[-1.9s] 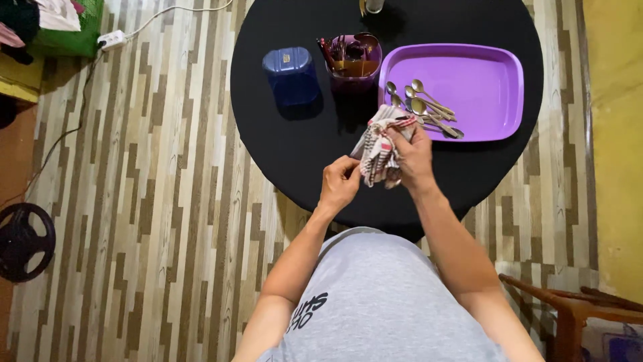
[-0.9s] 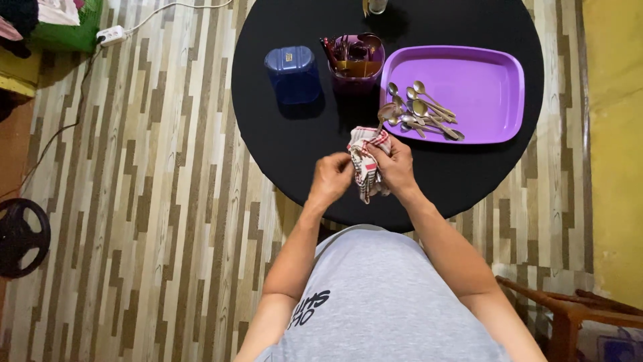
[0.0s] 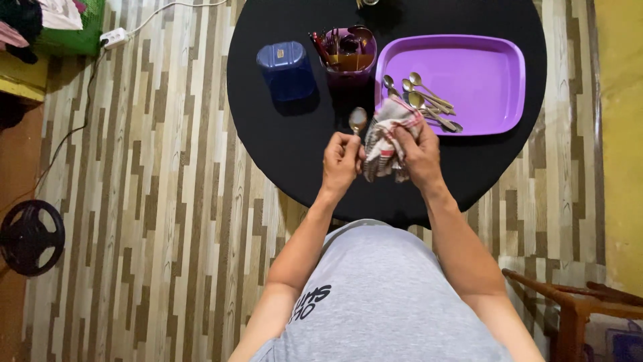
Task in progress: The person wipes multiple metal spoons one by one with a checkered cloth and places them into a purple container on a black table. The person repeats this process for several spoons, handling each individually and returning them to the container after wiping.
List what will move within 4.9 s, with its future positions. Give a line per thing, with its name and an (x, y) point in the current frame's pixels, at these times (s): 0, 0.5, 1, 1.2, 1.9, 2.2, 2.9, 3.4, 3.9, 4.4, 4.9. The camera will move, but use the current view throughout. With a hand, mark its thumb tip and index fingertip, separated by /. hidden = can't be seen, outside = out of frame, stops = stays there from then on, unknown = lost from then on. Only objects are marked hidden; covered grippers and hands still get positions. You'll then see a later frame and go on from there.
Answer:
checkered cloth: (388, 139) (371, 160) (380, 154) (396, 146) (385, 154) (380, 159) (376, 169) (369, 188) (391, 143) (408, 125) (418, 107)
small metal spoon: (356, 135) (356, 155) (369, 155) (374, 154) (391, 132) (388, 135) (385, 135) (370, 131) hidden hidden hidden
left hand: (356, 138)/(359, 146) (353, 162)/(354, 162) (367, 150)/(369, 153) (370, 162)/(369, 163) (375, 165)/(378, 165) (370, 167)/(374, 165) (352, 143)/(354, 139) (367, 132)/(370, 133) (376, 149)/(380, 149) (386, 132)/(386, 135) (387, 128)/(385, 130)
right hand: (390, 129)/(392, 132) (373, 149)/(375, 149) (380, 136)/(380, 132) (403, 128)/(406, 128) (382, 136)/(387, 137) (376, 143)/(380, 144) (367, 156)/(372, 154) (368, 173)/(368, 170) (389, 127)/(394, 125) (430, 98)/(412, 112) (444, 62)/(431, 85)

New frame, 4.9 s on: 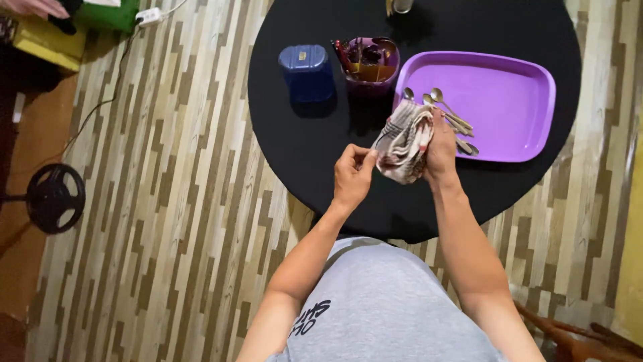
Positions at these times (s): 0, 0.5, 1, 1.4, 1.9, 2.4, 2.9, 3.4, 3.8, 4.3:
checkered cloth: (404, 142) (390, 150) (376, 174) (373, 193) (407, 148) (401, 152) (408, 151) (390, 151) (375, 158) (365, 192)
small metal spoon: hidden (374, 154) (392, 128) (366, 139) (374, 131) (369, 136) (368, 144) (374, 158) (389, 127) (365, 140)
left hand: (374, 156)/(372, 156) (369, 160)/(370, 160) (357, 158)/(362, 158) (364, 146)/(367, 144) (367, 138)/(373, 140) (361, 143)/(364, 145) (359, 155)/(361, 159) (368, 166)/(370, 167) (364, 163)/(368, 165) (366, 142)/(367, 144)
right hand: (435, 100)/(419, 122) (389, 113)/(389, 122) (365, 134)/(368, 142) (354, 161)/(359, 168) (417, 109)/(406, 111) (408, 115)/(404, 125) (412, 107)/(405, 116) (388, 117)/(388, 125) (380, 123)/(375, 134) (358, 159)/(358, 162)

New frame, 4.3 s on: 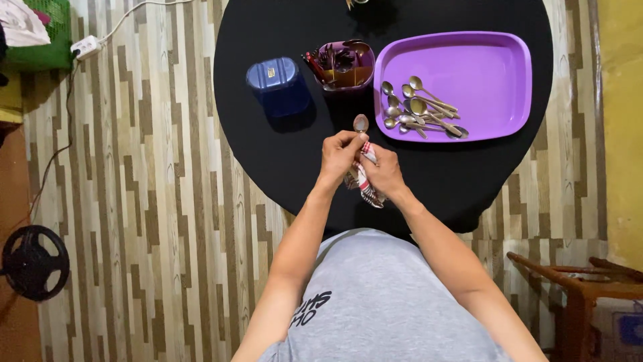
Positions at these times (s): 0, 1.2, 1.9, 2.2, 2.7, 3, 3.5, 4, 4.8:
checkered cloth: (366, 176) (364, 149) (358, 175) stops
small metal spoon: (361, 137) hidden (359, 74) (361, 63) hidden hidden hidden hidden hidden
long metal spoon: (433, 96) (433, 96) (433, 96) (433, 96) (433, 96) (433, 96) (433, 96) (433, 96) (444, 77)
left hand: (362, 140)/(363, 141) (348, 150)/(353, 149) (355, 74)/(360, 68) (357, 69)/(362, 62) (353, 80)/(356, 68) (353, 87)/(358, 77) (366, 86)/(373, 68) (418, 118)/(422, 102) (434, 109)/(432, 94)
right hand: (357, 159)/(359, 161) (370, 131)/(370, 136) (370, 78)/(368, 62) (367, 61)/(361, 50) (363, 64)/(357, 62) (366, 73)/(359, 68) (402, 106)/(399, 93) (472, 113)/(473, 108) (438, 86)/(441, 86)

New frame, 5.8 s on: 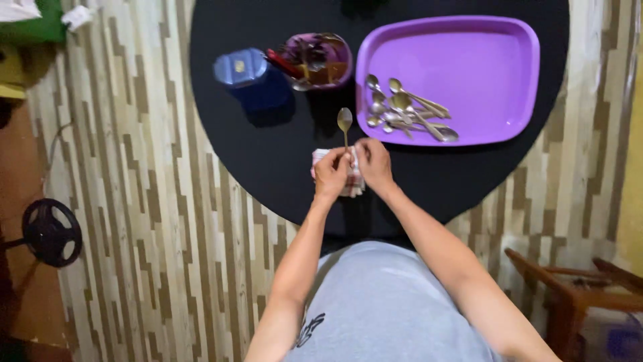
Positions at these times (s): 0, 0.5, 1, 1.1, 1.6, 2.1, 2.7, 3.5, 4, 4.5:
checkered cloth: (344, 172) (355, 151) (367, 147) (376, 149) (388, 157) (372, 154) (378, 147) (377, 158) (367, 154) (364, 145)
long metal spoon: (346, 139) (327, 142) (332, 144) (334, 144) (341, 147) (355, 140) (373, 132) hidden hidden hidden
left hand: (348, 158)/(351, 152) (299, 187)/(308, 183) (329, 222)/(334, 212) (334, 225)/(342, 215) (323, 237)/(337, 238) (325, 231)/(332, 230) (331, 229)/(341, 229) (326, 248)/(337, 250) (324, 231)/(336, 227) (335, 220)/(342, 223)
right hand: (358, 147)/(357, 147) (352, 166)/(352, 162) (362, 186)/(366, 174) (370, 182)/(375, 170) (408, 212)/(399, 212) (399, 191)/(392, 209) (387, 205)/(389, 211) (372, 207)/(376, 198) (356, 204)/(361, 198) (357, 191)/(363, 183)

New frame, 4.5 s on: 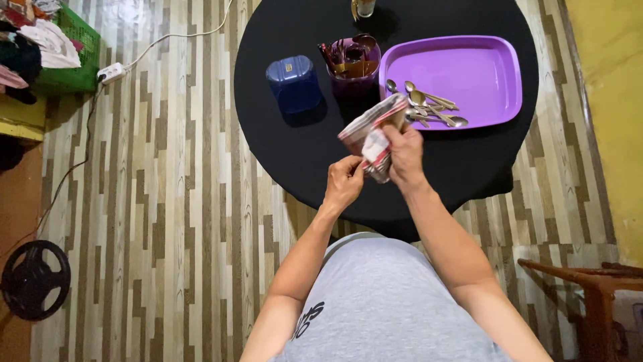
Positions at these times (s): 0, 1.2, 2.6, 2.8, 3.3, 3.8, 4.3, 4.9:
checkered cloth: (375, 136) (371, 137) (374, 174) (385, 132) (366, 150) (367, 154) (375, 151) (375, 151)
long metal spoon: hidden (377, 122) (337, 130) (341, 137) (349, 155) (353, 159) (360, 155) (362, 156)
left hand: (363, 164)/(369, 166) (363, 162)/(365, 161) (335, 121)/(337, 123) (361, 140)/(362, 138) (349, 163)/(352, 157) (354, 172)/(357, 165) (358, 165)/(362, 160) (364, 161)/(368, 164)
right hand: (382, 127)/(386, 121) (379, 125)/(382, 120) (377, 170)/(380, 168) (398, 121)/(394, 115) (370, 142)/(366, 142) (373, 147)/(366, 148) (376, 141)/(374, 142) (376, 139)/(376, 136)

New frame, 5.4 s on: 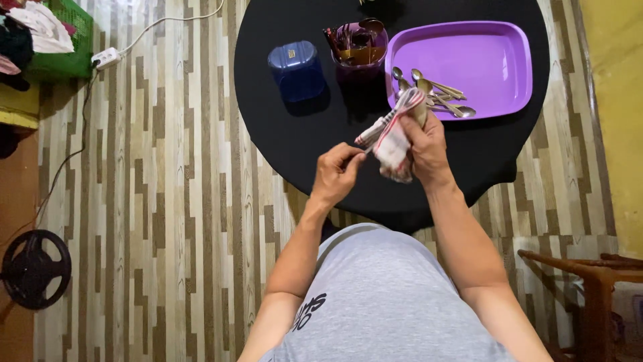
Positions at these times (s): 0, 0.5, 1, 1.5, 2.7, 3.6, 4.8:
checkered cloth: (394, 135) (397, 136) (389, 152) (364, 153) (399, 156) (369, 176) (393, 137)
long metal spoon: (370, 149) (367, 154) (364, 159) (368, 136) (403, 116) (356, 130) hidden
left hand: (363, 156)/(366, 156) (373, 167)/(375, 166) (354, 163)/(354, 164) (361, 175)/(358, 171) (386, 163)/(375, 165) (361, 138)/(362, 135) (382, 152)/(385, 163)
right hand: (398, 116)/(403, 115) (411, 98)/(408, 115) (393, 128)/(399, 130) (366, 130)/(370, 138) (394, 138)/(400, 135) (362, 168)/(360, 157) (392, 125)/(396, 119)

